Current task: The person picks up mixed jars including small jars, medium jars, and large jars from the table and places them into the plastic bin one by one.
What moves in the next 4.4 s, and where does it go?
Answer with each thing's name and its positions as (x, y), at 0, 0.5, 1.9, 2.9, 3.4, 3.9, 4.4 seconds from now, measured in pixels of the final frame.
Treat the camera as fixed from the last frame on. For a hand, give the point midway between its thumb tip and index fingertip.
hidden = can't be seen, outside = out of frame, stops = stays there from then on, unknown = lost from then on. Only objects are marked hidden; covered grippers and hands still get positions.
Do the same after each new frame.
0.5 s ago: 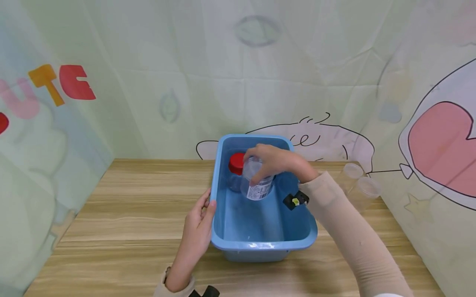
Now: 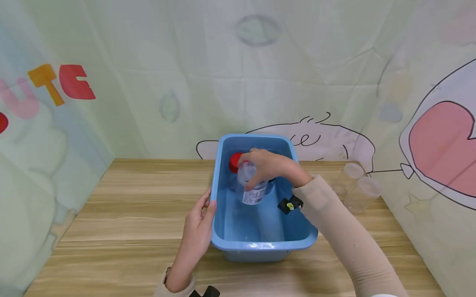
wide clear jar with white label: (251, 182) (246, 186) (239, 191) (239, 194) (238, 196) stops
right hand: (233, 177) (227, 181) (221, 188) (222, 191) (221, 194) stops

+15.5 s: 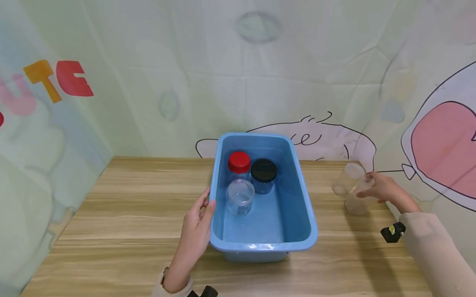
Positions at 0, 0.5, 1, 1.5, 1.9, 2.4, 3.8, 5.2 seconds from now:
tall translucent plastic jar: (361, 196) (362, 197) (361, 196) (358, 197) (355, 196) (352, 194) (352, 186) (346, 165)
right hand: (351, 186) (352, 186) (349, 188) (345, 189) (341, 188) (338, 185) (335, 175) (330, 152)

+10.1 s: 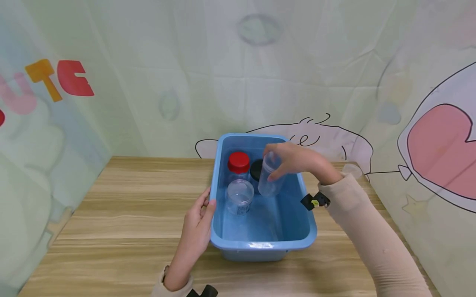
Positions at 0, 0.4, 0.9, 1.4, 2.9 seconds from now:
tall translucent plastic jar: (271, 175) (269, 177) (269, 180) (266, 183) (264, 194)
right hand: (256, 169) (254, 171) (254, 175) (251, 179) (252, 187)

